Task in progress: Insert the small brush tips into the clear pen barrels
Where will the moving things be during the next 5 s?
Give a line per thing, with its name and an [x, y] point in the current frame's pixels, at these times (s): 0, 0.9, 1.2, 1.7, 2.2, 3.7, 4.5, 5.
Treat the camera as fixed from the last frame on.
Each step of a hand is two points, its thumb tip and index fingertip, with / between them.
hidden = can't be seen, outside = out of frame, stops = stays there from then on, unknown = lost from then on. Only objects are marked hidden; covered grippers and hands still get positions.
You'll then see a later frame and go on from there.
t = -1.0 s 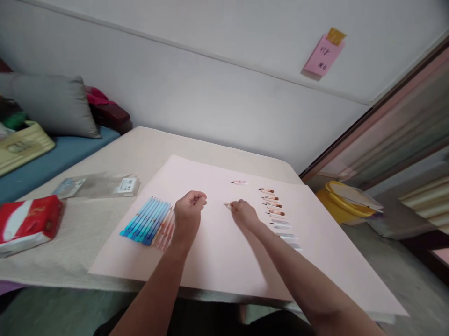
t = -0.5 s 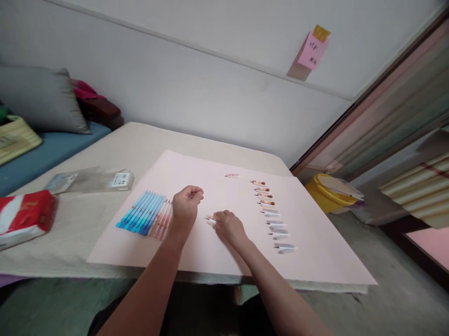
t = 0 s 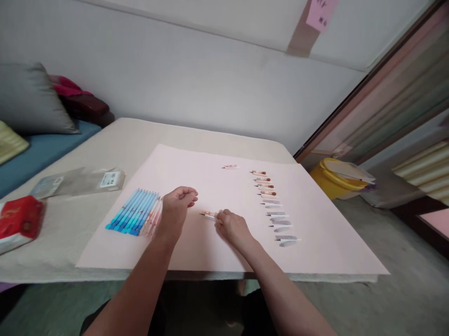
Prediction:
left hand: [195, 193]/[196, 193] [202, 205]/[199, 202] [215, 212]/[213, 211] [196, 200]/[194, 199] [188, 198]/[188, 198] [195, 198]/[193, 200] [204, 202]/[201, 204] [189, 195]/[186, 197]
right hand: [220, 222]/[219, 222] [223, 217]/[221, 215] [220, 215]/[220, 217] [233, 219]/[231, 219] [226, 221]/[222, 220] [223, 218]/[220, 220] [221, 214]/[220, 217] [222, 218]/[221, 215]

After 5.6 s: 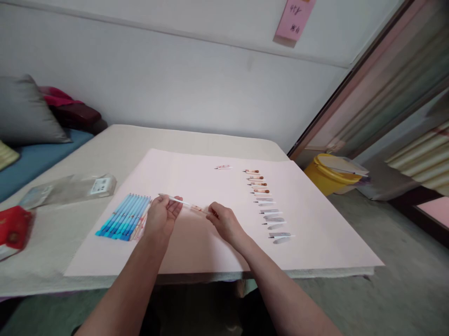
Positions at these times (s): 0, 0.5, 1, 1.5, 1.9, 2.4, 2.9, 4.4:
left hand: [170, 195]/[169, 196] [183, 198]/[182, 199] [184, 198]/[182, 199] [186, 197]/[184, 198] [184, 196]/[182, 198] [184, 196]/[183, 198] [187, 196]/[184, 200] [186, 197]/[180, 192]
right hand: [210, 216]/[212, 217] [209, 217]/[210, 220] [209, 216]/[209, 219] [208, 215]/[210, 218] [207, 214]/[205, 216] [203, 216]/[204, 216] [204, 214]/[204, 225] [204, 213]/[201, 222]

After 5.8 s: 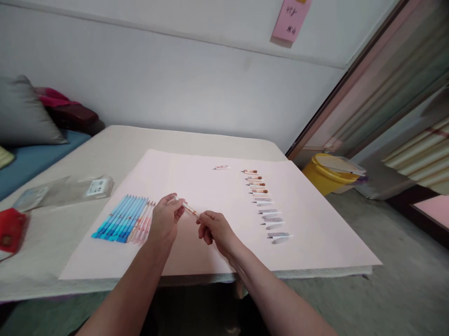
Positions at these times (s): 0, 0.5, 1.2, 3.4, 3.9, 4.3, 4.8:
white pen with orange pattern: [190, 209] [190, 209] [191, 210] hidden hidden [159, 222] [159, 222]

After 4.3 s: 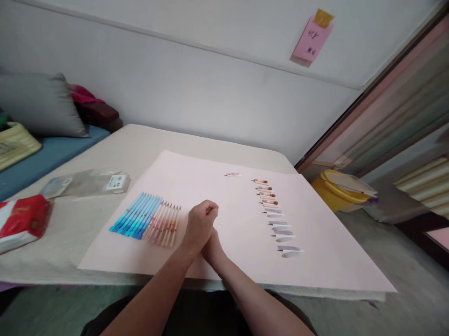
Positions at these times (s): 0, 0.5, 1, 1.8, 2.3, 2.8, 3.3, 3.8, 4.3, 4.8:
white pen with pink pattern: [232, 175] [232, 175] [226, 189] [214, 222] [219, 225] [219, 226] [217, 224] [219, 222] [217, 221] [213, 216]
left hand: [215, 211]/[219, 210] [206, 204]/[211, 204] [197, 198]/[202, 200] [199, 199]/[202, 199] [204, 205]/[206, 205] [219, 214]/[220, 215] [216, 215]/[212, 213] [215, 214]/[214, 213] [203, 205]/[204, 206] [199, 204]/[200, 204]

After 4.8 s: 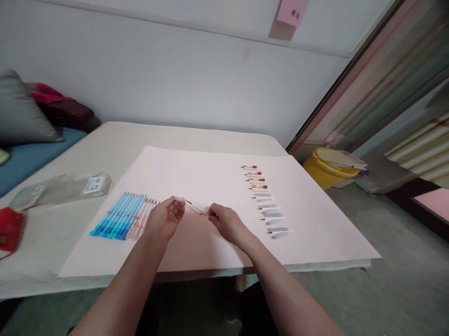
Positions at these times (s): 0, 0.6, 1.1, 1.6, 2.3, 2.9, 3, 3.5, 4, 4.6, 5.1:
left hand: [177, 198]/[177, 198] [179, 197]/[178, 198] [196, 204]/[195, 206] [197, 206]/[195, 207] [182, 198]/[182, 198] [177, 198]/[176, 198] [178, 198]/[176, 198] [179, 197]/[177, 198] [186, 198]/[183, 200] stops

